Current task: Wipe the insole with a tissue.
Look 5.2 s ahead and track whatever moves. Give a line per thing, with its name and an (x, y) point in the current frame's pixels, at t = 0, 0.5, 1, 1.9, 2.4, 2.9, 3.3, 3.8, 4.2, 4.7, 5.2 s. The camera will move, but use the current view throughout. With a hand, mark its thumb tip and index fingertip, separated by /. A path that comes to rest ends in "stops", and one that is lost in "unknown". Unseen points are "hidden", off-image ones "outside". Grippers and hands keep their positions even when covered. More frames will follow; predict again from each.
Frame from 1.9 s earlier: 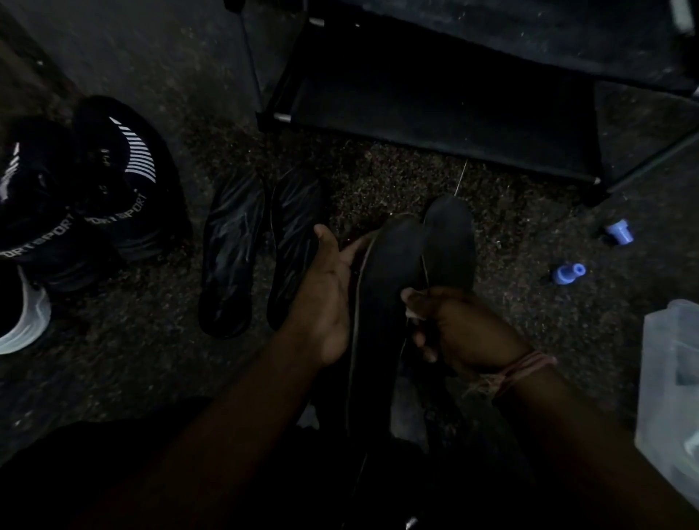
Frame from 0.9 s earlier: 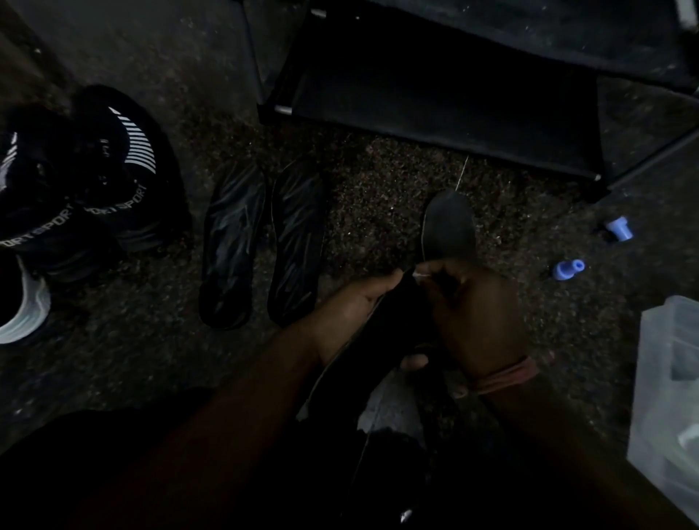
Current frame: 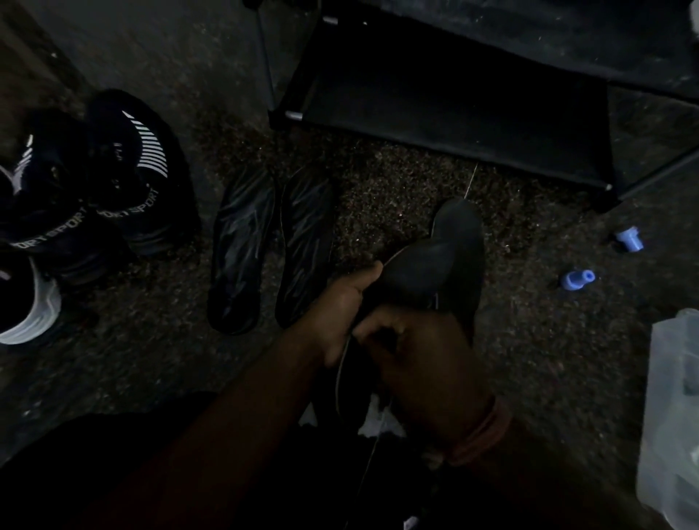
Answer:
plain black insole: (377, 311) (383, 343) (378, 293) (406, 279) (407, 273) stops
black insole with grey streaks: (306, 246) (306, 246) (306, 246) (306, 246) (299, 234) (326, 324) outside outside outside outside outside
crumpled white tissue: (442, 274) (435, 272) (434, 312) (431, 348) (411, 390) (381, 453) outside outside outside outside (309, 529)
left hand: (387, 265)/(414, 290) (405, 271)/(440, 295) (345, 243)/(397, 257) (346, 260)/(363, 255) (341, 285)/(276, 241) (356, 375)/(305, 299) (300, 479)/(355, 445) (310, 483)/(376, 464) (301, 467)/(387, 466) (303, 443)/(384, 445) (289, 443)/(380, 446)
right hand: (365, 334)/(354, 334) (438, 280)/(434, 277) (431, 287)/(430, 295) (419, 310)/(428, 347) (390, 307)/(406, 325) (360, 386)/(377, 447) (372, 491)/outside outside outside outside outside/(305, 529)

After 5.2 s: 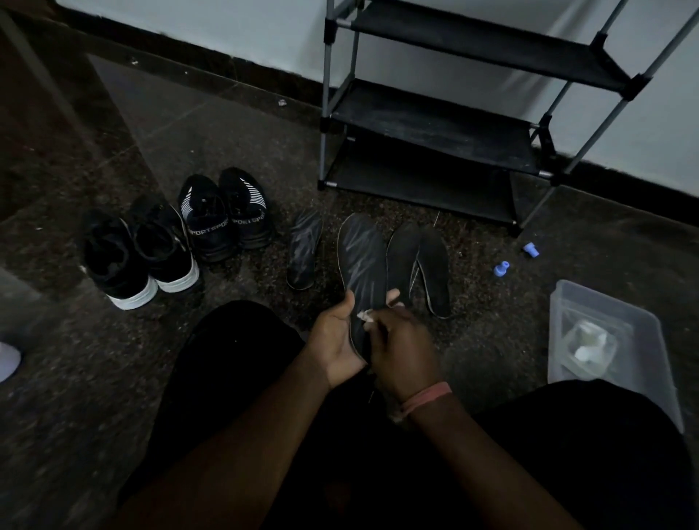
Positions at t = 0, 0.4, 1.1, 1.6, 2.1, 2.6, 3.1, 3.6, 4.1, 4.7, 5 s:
black insole with grey streaks: (365, 282) (352, 278) (357, 283) (347, 279) (345, 273) (351, 280) (343, 281) (358, 275) (357, 274) (357, 284) (363, 281)
crumpled white tissue: (366, 316) (356, 329) (370, 318) (355, 337) (349, 328) (397, 297) (351, 327) (357, 329) (364, 326) (348, 332) (357, 322)
left hand: (353, 293)/(393, 302) (345, 286)/(386, 286) (349, 285)/(391, 285) (339, 280)/(377, 279) (332, 276)/(367, 274) (341, 275)/(378, 285) (340, 282)/(373, 284) (363, 292)/(389, 305) (348, 280)/(392, 288) (340, 284)/(384, 299) (348, 288)/(389, 302)
right hand: (375, 326)/(364, 319) (363, 342)/(353, 344) (374, 331)/(364, 326) (365, 347)/(354, 350) (362, 354)/(358, 359) (413, 292)/(406, 295) (360, 341)/(346, 331) (355, 339)/(352, 326) (368, 327)/(371, 312) (356, 335)/(345, 331) (367, 328)/(357, 323)

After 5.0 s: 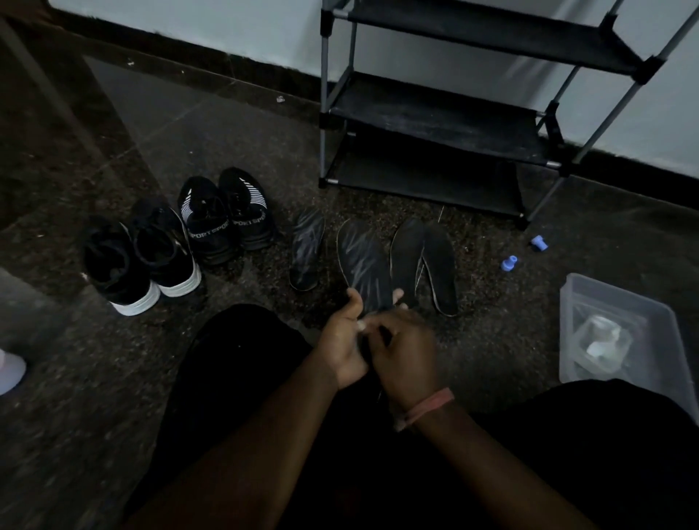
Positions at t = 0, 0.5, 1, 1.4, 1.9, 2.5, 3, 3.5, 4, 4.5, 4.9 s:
black insole with grey streaks: (367, 282) (368, 295) (364, 293) (360, 290) (353, 299) (354, 293) (361, 301) (364, 299) (348, 283) (365, 302) (365, 300)
crumpled white tissue: (362, 325) (363, 330) (380, 311) (374, 321) (351, 350) (358, 335) (366, 330) (416, 305) (354, 342) (368, 337) (367, 337)
left hand: (352, 290)/(394, 302) (352, 293)/(396, 305) (353, 298)/(401, 307) (343, 294)/(385, 299) (335, 292)/(378, 292) (339, 292)/(386, 293) (340, 292)/(386, 294) (352, 285)/(385, 288) (341, 275)/(378, 288) (345, 291)/(395, 305) (348, 295)/(392, 307)
right hand: (372, 331)/(361, 325) (373, 331)/(364, 330) (389, 318)/(379, 312) (383, 328)/(373, 323) (362, 358)/(350, 352) (368, 341)/(358, 339) (370, 332)/(366, 331) (416, 307)/(412, 292) (360, 344)/(351, 335) (373, 342)/(361, 333) (370, 342)/(361, 337)

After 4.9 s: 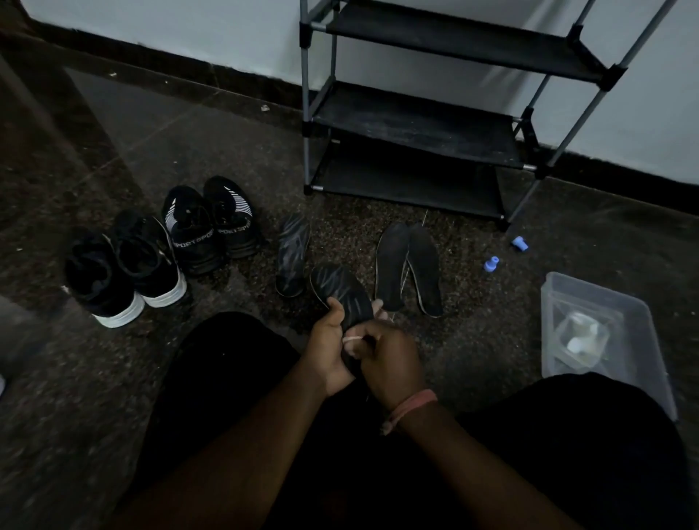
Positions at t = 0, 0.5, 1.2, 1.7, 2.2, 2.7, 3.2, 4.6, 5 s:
black insole with grey streaks: (349, 304) (349, 314) (351, 306) (336, 299) (355, 297) (334, 288) (347, 291) (352, 298) (355, 304)
crumpled white tissue: (352, 340) (368, 319) (398, 320) (364, 324) (371, 310) (369, 302) (371, 321) (394, 307) (423, 306)
left hand: (332, 300)/(376, 310) (338, 306)/(380, 315) (351, 293)/(380, 300) (300, 284)/(367, 286) (345, 300)/(381, 306) (340, 301)/(372, 305) (364, 313)/(376, 323) (364, 315)/(381, 321) (352, 308)/(364, 299)
right hand: (355, 345)/(346, 341) (376, 327)/(367, 321) (392, 322)/(394, 319) (358, 328)/(355, 309) (374, 316)/(376, 315) (369, 327)/(361, 316) (376, 324)/(372, 325) (401, 313)/(393, 312) (424, 301)/(426, 294)

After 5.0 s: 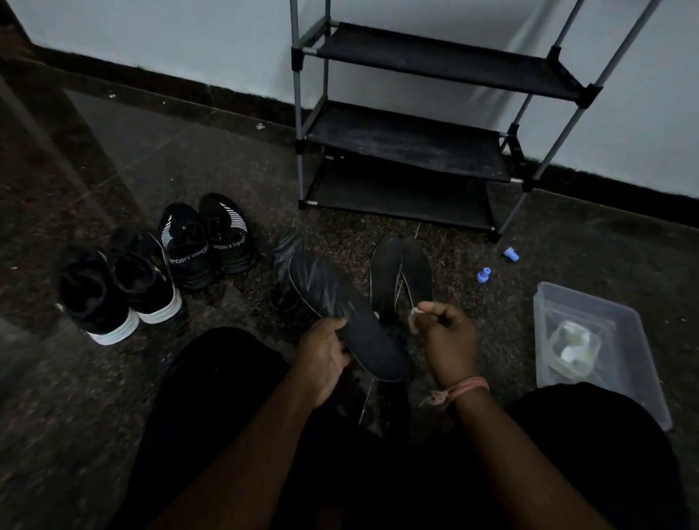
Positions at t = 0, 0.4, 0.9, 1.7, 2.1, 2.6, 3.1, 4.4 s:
crumpled white tissue: (415, 318) (369, 333) (344, 357) (344, 347) (343, 350) (354, 331) (353, 331) (345, 347)
left hand: (346, 321)/(358, 312) (342, 316)/(369, 307) (313, 297)/(369, 314) (319, 309)/(372, 322) (318, 311)/(373, 322) (323, 313)/(373, 322) (320, 315)/(373, 324) (327, 319)/(379, 330)
right hand: (416, 313)/(418, 305) (367, 332)/(368, 327) (346, 357)/(337, 349) (357, 352)/(345, 356) (351, 355)/(340, 359) (367, 336)/(357, 338) (363, 337)/(353, 337) (354, 348)/(346, 350)

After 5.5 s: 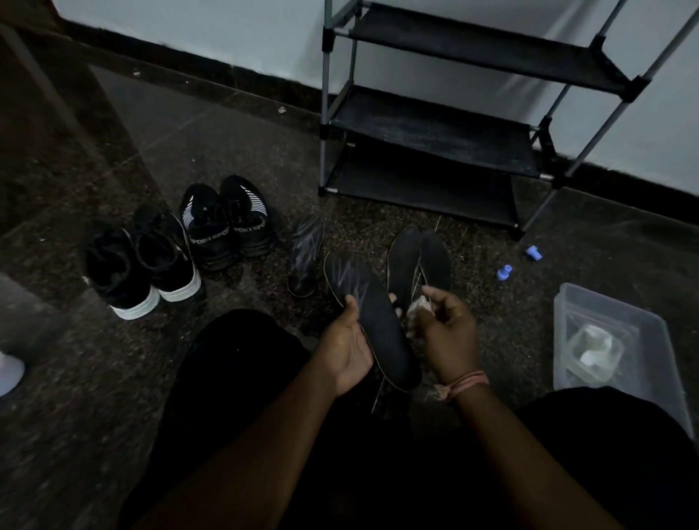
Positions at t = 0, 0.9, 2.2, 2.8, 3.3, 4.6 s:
crumpled white tissue: (419, 309) (369, 333) (380, 316) (375, 320) (366, 345) hidden
left hand: (351, 296)/(385, 306) (346, 293)/(390, 304) (355, 301)/(390, 316) (358, 300)/(392, 316) (351, 298)/(388, 320) (356, 305)/(395, 317)
right hand: (420, 305)/(421, 291) (370, 337)/(363, 331) (388, 326)/(381, 327) (384, 324)/(381, 326) (370, 351)/(361, 350) (372, 332)/(372, 343)

